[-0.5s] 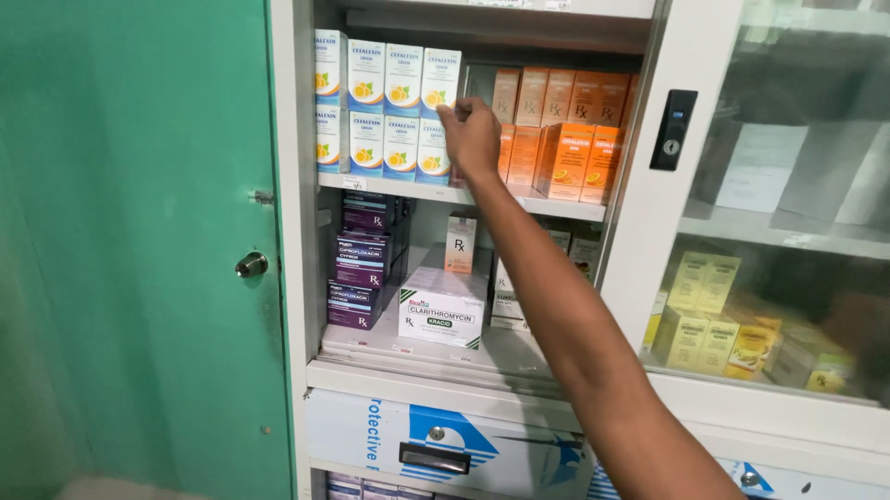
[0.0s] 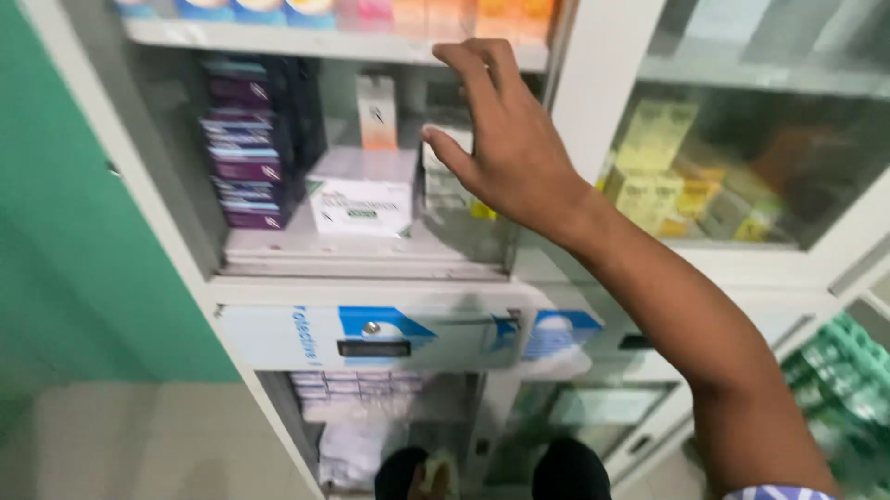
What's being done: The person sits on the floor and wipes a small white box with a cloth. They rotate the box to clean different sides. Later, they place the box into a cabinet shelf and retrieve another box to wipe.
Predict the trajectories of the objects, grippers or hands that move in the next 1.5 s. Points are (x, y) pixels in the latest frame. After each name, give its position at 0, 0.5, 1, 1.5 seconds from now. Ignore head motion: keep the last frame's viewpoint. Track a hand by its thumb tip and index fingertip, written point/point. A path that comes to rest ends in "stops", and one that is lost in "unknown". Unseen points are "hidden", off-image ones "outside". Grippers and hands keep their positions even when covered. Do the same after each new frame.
crumpled cream cloth: (439, 475) (865, 386) outside outside
left hand: (458, 457)/(459, 447) (888, 420)/(876, 348) outside outside
right hand: (426, 132)/(437, 55) outside outside outside

